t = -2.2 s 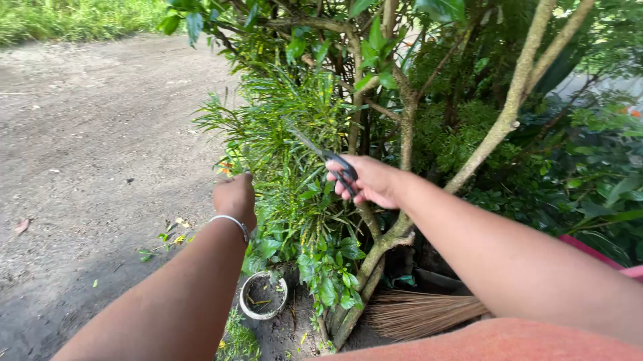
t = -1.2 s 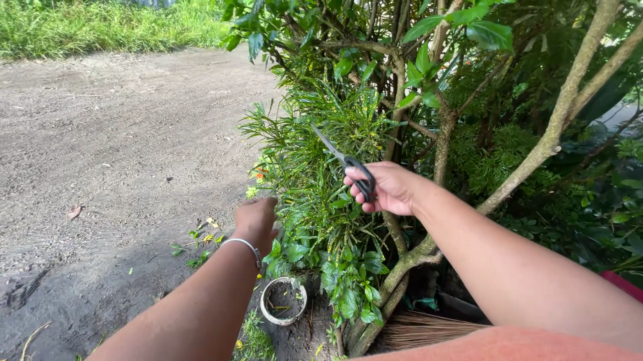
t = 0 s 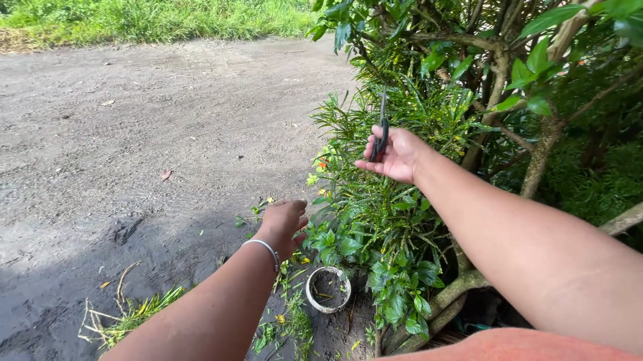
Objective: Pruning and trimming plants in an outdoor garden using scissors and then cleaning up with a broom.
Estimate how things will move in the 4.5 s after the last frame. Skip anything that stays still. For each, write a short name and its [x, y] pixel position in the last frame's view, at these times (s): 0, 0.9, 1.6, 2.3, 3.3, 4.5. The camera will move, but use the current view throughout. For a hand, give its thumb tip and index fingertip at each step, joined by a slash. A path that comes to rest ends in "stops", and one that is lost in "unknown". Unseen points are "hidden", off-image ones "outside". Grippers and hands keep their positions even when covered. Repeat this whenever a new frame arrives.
black-handled scissors: [382, 128] [381, 210] [429, 227] [376, 271] [494, 337] outside
left hand: [304, 204]/[302, 204] [323, 208]/[322, 205] [342, 209]/[339, 211] [304, 233]/[302, 235] [446, 299]/[445, 296] outside
right hand: [375, 126]/[373, 137] [382, 222]/[383, 231] [428, 236]/[433, 241] [370, 270]/[378, 282] [491, 354]/[474, 355] outside

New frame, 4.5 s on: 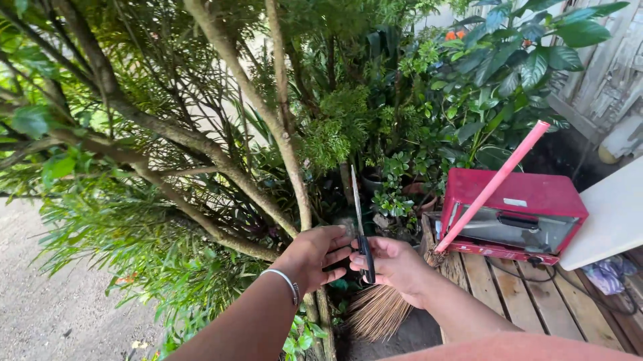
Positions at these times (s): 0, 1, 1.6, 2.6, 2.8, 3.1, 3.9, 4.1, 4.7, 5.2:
black-handled scissors: [362, 237] [402, 220] [397, 158] [427, 124] [424, 134] [406, 140] [382, 144] [371, 140] [308, 127] [351, 140]
left hand: [338, 230]/[345, 231] [379, 207]/[383, 211] [380, 140]/[384, 143] [395, 98]/[391, 98] [388, 102]/[387, 106] [370, 123]/[370, 125] [343, 130]/[346, 139] [339, 133]/[339, 139] [319, 142]/[317, 145] [327, 144]/[324, 147]
right hand: [359, 259]/[355, 248] [397, 234]/[397, 240] [391, 169]/[386, 171] [427, 123]/[422, 135] [423, 132]/[419, 143] [404, 144]/[401, 152] [380, 145]/[378, 156] [373, 138]/[368, 153] [302, 122]/[303, 132] [349, 136]/[347, 146]

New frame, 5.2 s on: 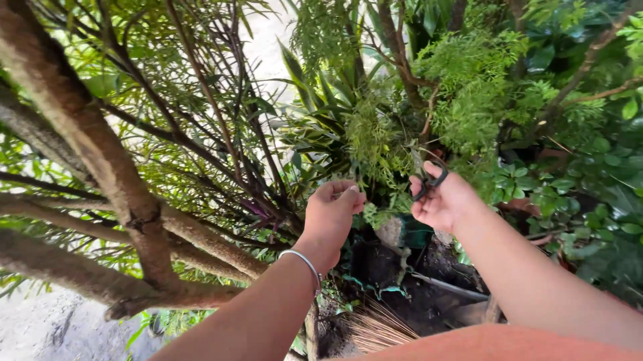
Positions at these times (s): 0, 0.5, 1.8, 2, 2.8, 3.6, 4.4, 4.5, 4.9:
black-handled scissors: [425, 172] [481, 177] [499, 105] [509, 97] [486, 220] [552, 247] [549, 257] [551, 258] [561, 257]
left hand: [355, 190]/[355, 187] [377, 196]/[379, 192] [383, 198]/[386, 196] [387, 197]/[389, 196] [419, 218]/[420, 215] [440, 236]/[439, 228] [408, 163]/[407, 174] [406, 142]/[402, 150] [371, 125]/[370, 119]
right hand: [425, 164]/[414, 178] [485, 166]/[473, 180] [501, 90]/[492, 111] [511, 84]/[501, 107] [482, 233]/[480, 244] [552, 258]/[525, 259] [557, 264]/[530, 274] [555, 265]/[529, 273] [550, 262]/[539, 271]

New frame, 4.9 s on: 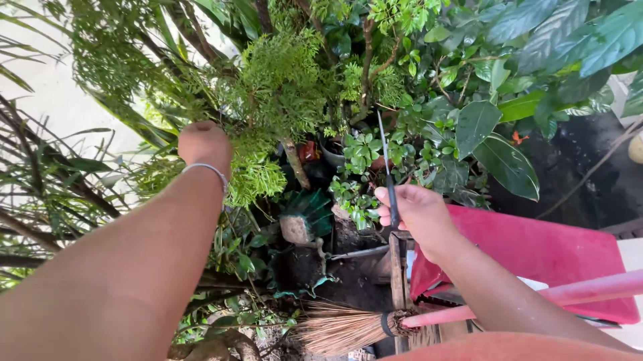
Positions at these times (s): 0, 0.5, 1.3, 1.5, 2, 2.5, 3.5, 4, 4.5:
black-handled scissors: [390, 183] [388, 181] [384, 193] [383, 189] [474, 150] [613, 152] outside outside outside
leafy plant stem with orange flowers: [578, 30] [578, 30] [578, 30] [578, 30] [578, 30] outside outside [418, 35] [418, 91]
left hand: [212, 130]/[211, 125] [245, 139]/[230, 132] [312, 157]/[303, 136] [339, 173]/[331, 158] [436, 140]/[422, 137] [608, 32]/[621, 11] [419, 33]/[413, 39] [332, 117]/[330, 103] [331, 141]/[333, 135]
right hand: [383, 190]/[384, 200] [382, 195]/[381, 200] [375, 210]/[372, 213] [374, 208]/[370, 207] [455, 167]/[446, 164] [593, 159]/[569, 166] outside outside outside

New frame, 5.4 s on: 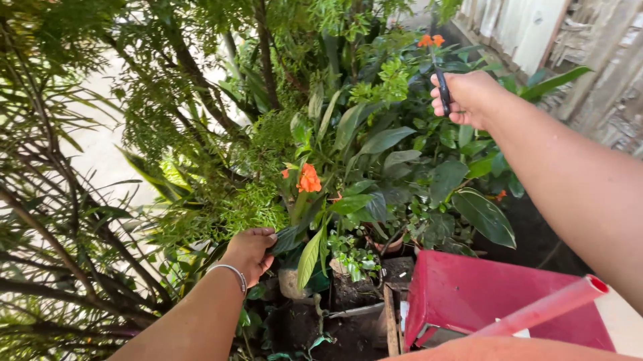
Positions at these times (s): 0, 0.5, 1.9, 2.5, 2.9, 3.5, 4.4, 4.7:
black-handled scissors: [440, 78] [428, 65] [432, 38] [446, 47] [442, 55] [439, 56] [414, 29] [421, 50]
leafy plant stem with orange flowers: [321, 206] [331, 190] [352, 139] [353, 138] [351, 137] [350, 141] [344, 144] [343, 142]
left hand: [275, 236]/[274, 231] [281, 230]/[280, 226] [296, 163]/[295, 158] [295, 162]/[296, 157] [293, 163]/[294, 159] [293, 167]/[293, 163] [291, 172]/[291, 168] [288, 171]/[288, 168]
right hand: [431, 80]/[434, 96] [426, 66]/[408, 83] [449, 24]/[411, 36] [468, 31]/[433, 49] [455, 40]/[431, 52] [448, 36]/[423, 52] [424, 9]/[402, 29] [426, 42]/[411, 52]

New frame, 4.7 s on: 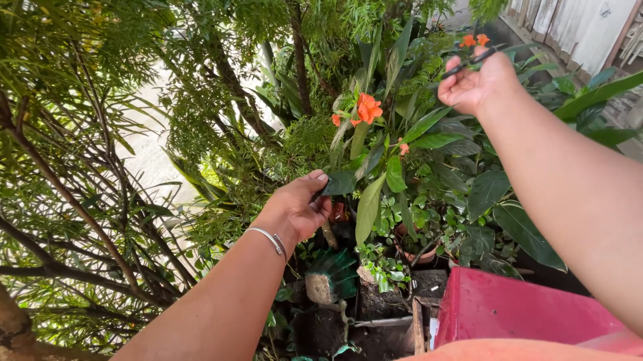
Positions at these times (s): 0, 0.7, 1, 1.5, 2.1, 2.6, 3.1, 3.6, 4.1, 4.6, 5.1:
black-handled scissors: [472, 56] [504, 40] [498, 66] [497, 44] [492, 56] [488, 43] [484, 48] [486, 55] [495, 54] [480, 58] [489, 51]
left hand: [322, 176]/[321, 173] [322, 179]/[322, 175] [321, 179]/[321, 175] [321, 181]/[322, 176] [322, 180]/[322, 176] [323, 183]/[326, 177] [324, 181]/[325, 178] [323, 182]/[323, 177] [321, 184]/[320, 179] [320, 186]/[321, 181] [317, 190]/[318, 185]
right hand: [478, 48]/[461, 59] [526, 24]/[480, 44] [517, 50]/[479, 62] [526, 31]/[476, 35] [521, 43]/[476, 47] [510, 31]/[473, 35] [507, 32]/[466, 40] [508, 41]/[471, 47] [525, 37]/[484, 41] [505, 43]/[461, 54] [520, 38]/[470, 38]

